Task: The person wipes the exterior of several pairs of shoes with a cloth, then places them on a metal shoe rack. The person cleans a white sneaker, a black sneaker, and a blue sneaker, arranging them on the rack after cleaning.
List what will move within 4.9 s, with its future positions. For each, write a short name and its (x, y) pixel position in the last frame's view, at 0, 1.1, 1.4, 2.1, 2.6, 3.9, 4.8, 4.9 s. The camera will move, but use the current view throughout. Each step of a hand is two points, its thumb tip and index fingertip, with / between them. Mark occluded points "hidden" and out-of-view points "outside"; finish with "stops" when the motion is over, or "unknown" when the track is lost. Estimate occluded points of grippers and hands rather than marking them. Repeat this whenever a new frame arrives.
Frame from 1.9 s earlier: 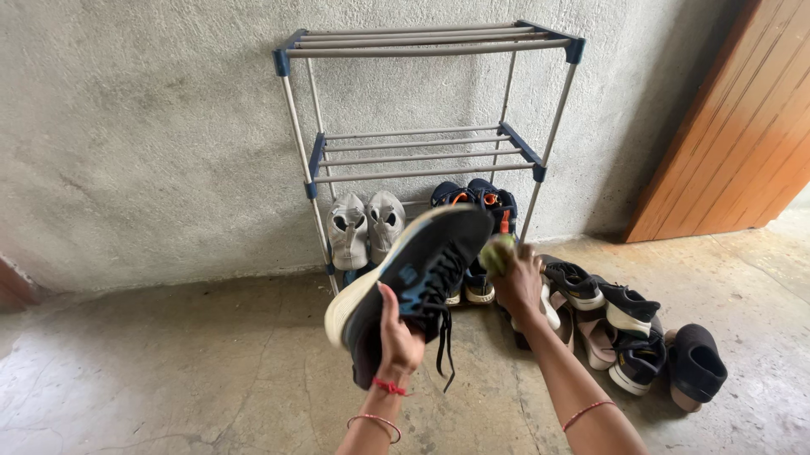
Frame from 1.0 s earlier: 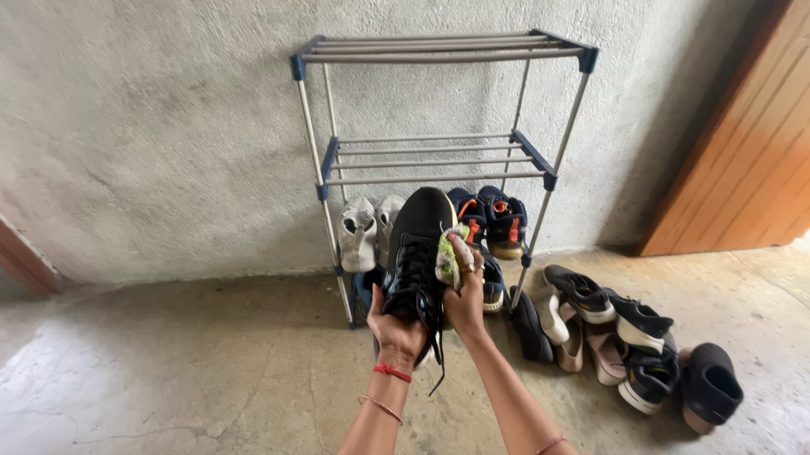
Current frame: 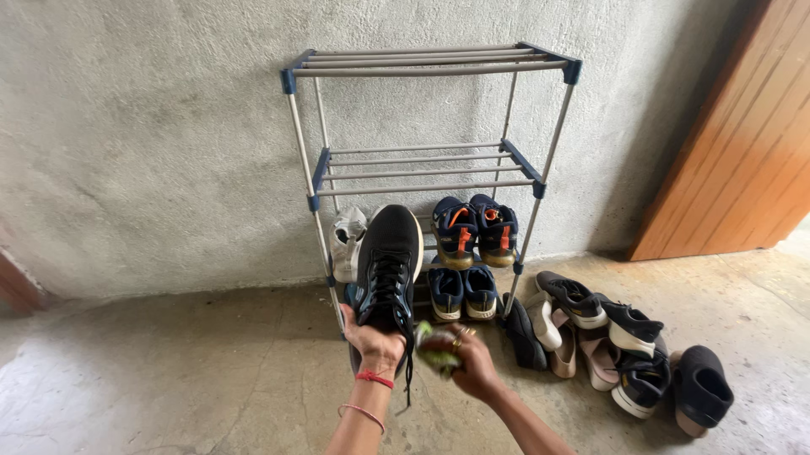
black lace-up sneaker with blue marks and white sole: (386, 276) (390, 299) (391, 306) (400, 306) (380, 323) (393, 292) (377, 293) (387, 292)
green and white cloth: (437, 346) (442, 314) (447, 301) (451, 274) (394, 303) (443, 255) (431, 341) (422, 303)
left hand: (341, 303)/(378, 285) (366, 303)/(385, 298) (374, 308)/(377, 304) (381, 310)/(381, 306) (384, 324)/(390, 305) (343, 297)/(390, 282) (342, 296)/(379, 281) (360, 293)/(402, 280)
right hand: (446, 356)/(423, 334) (440, 330)/(431, 307) (444, 324)/(436, 297) (458, 293)/(445, 270) (408, 307)/(390, 291) (446, 276)/(441, 222) (432, 352)/(418, 318) (436, 332)/(413, 297)

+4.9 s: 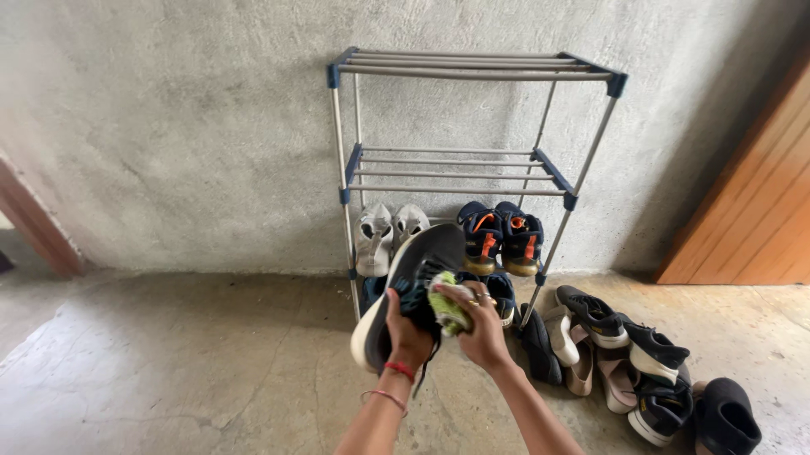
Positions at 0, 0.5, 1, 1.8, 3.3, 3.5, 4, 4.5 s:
black lace-up sneaker with blue marks and white sole: (413, 288) (423, 308) (418, 315) (439, 318) (438, 331) (438, 336) (449, 363) (424, 416)
green and white cloth: (448, 302) (458, 306) (435, 303) (492, 309) (455, 408) (456, 414) (474, 408) (471, 397)
left hand: (387, 287)/(428, 278) (402, 305)/(423, 305) (403, 310)/(435, 304) (388, 316)/(427, 312) (408, 343)/(429, 332) (409, 355)/(431, 344) (466, 379)/(450, 407) (405, 386)/(407, 417)
right hand: (460, 332)/(439, 295) (462, 329)/(459, 319) (443, 319)/(418, 308) (489, 327)/(502, 278) (448, 405)/(461, 387) (441, 403)/(448, 391) (472, 384)/(488, 374) (460, 378)/(475, 379)

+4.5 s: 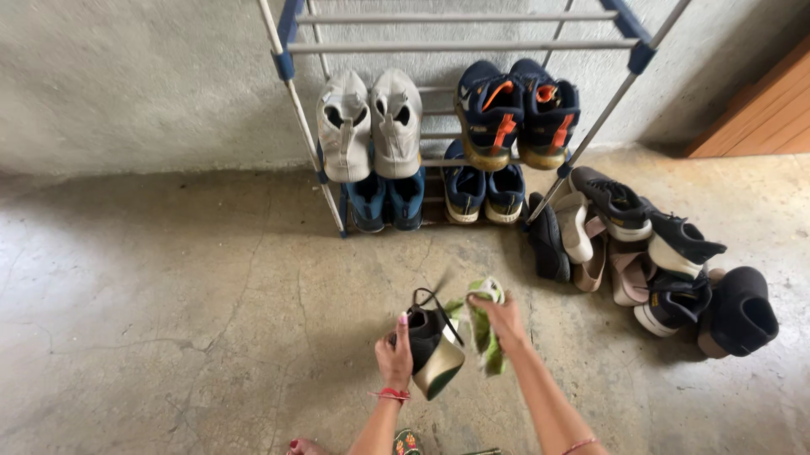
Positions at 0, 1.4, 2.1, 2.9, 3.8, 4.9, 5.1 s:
black lace-up sneaker with blue marks and white sole: (430, 348) (462, 303) (434, 272) (423, 250) (430, 252) (403, 268) (406, 268)
green and white cloth: (485, 321) (488, 280) (456, 256) (446, 267) (457, 260) (445, 276) (451, 287)
left hand: (406, 316)/(410, 347) (436, 264)/(434, 273) (421, 244)/(424, 252) (394, 238)/(403, 246) (402, 241)/(386, 246) (357, 262)/(361, 261) (360, 260)/(358, 262)
right hand: (473, 302)/(488, 297) (486, 282)/(459, 262) (455, 296)/(437, 258) (446, 294)/(442, 257) (450, 278)/(456, 247) (439, 289)/(443, 265) (443, 303)/(455, 278)

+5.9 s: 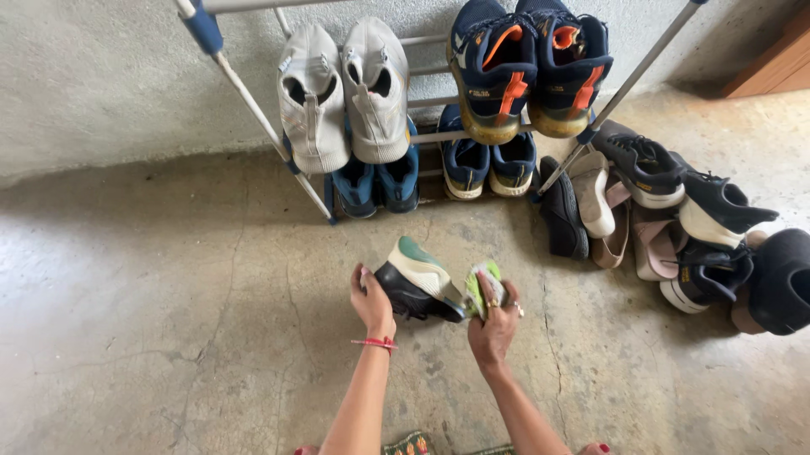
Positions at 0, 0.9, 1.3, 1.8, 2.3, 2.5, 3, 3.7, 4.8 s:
black lace-up sneaker with blue marks and white sole: (418, 282) (423, 312) (415, 318) (394, 303) (398, 301) (391, 297) (418, 248) (421, 281) (424, 314)
green and white cloth: (483, 288) (449, 280) (462, 299) (444, 362) (449, 373) (460, 344) (436, 281) (557, 238) (479, 296)
left hand: (364, 268)/(363, 263) (394, 259)/(407, 259) (387, 265)/(395, 258) (426, 344)/(414, 321) (432, 309)/(409, 331) (410, 298)/(403, 310) (405, 263)/(421, 266) (428, 324)/(422, 328) (424, 352)/(409, 329)
right hand: (482, 306)/(480, 272) (441, 298)/(431, 286) (468, 297)/(457, 291) (436, 353)/(431, 320) (443, 363)/(432, 331) (456, 345)/(458, 313) (451, 306)/(429, 264) (542, 264)/(552, 224) (501, 298)/(477, 281)

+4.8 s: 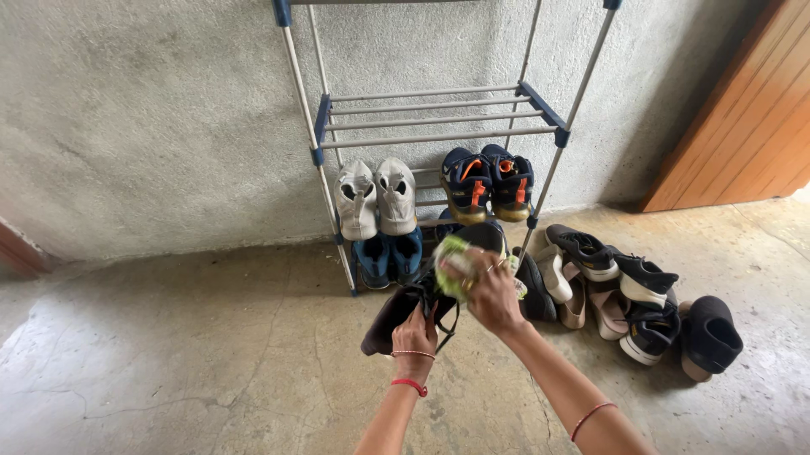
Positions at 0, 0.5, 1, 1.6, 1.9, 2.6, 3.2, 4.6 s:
black lace-up sneaker with blue marks and white sole: (430, 288) (431, 280) (422, 291) (414, 253) (419, 255) (441, 346) (448, 370) (443, 354)
green and white cloth: (458, 267) (508, 266) (460, 245) (453, 298) (458, 311) (467, 382) (493, 337) (494, 340)
left hand: (431, 310)/(422, 300) (426, 310)/(417, 302) (424, 311)/(417, 303) (407, 263)/(423, 257) (401, 271)/(436, 263) (428, 330)/(449, 348) (444, 342)/(440, 345) (450, 338)/(454, 343)
right hand: (469, 268)/(456, 257) (490, 283)/(498, 262) (456, 262)/(445, 256) (445, 308)/(451, 273) (447, 311)/(459, 281) (452, 362)/(466, 348) (481, 352)/(492, 323) (469, 335)/(467, 334)

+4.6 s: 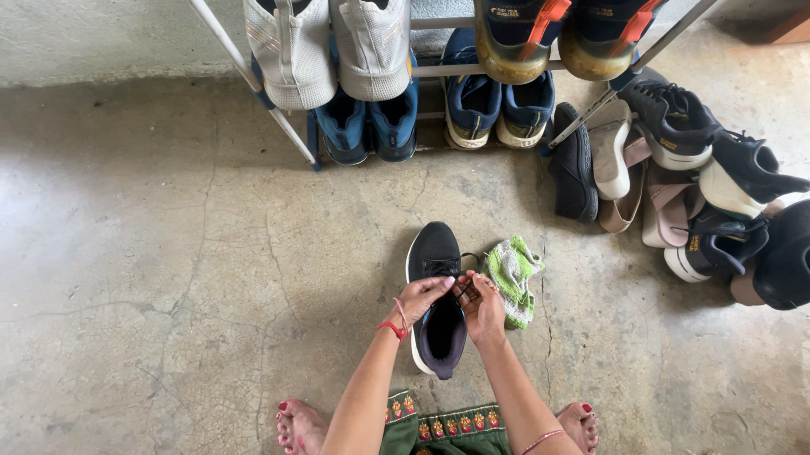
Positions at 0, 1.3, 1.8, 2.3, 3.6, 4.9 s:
left hand: (449, 282)/(453, 278) (419, 247)/(435, 246) (362, 257)/(376, 258) (431, 219)/(445, 208) (428, 298)/(422, 296) (398, 290)/(388, 277)
right hand: (477, 277)/(473, 275) (473, 272)/(467, 276) (474, 283)/(466, 287) (434, 290)/(433, 296) (443, 303)/(439, 301) (452, 341)/(455, 329)

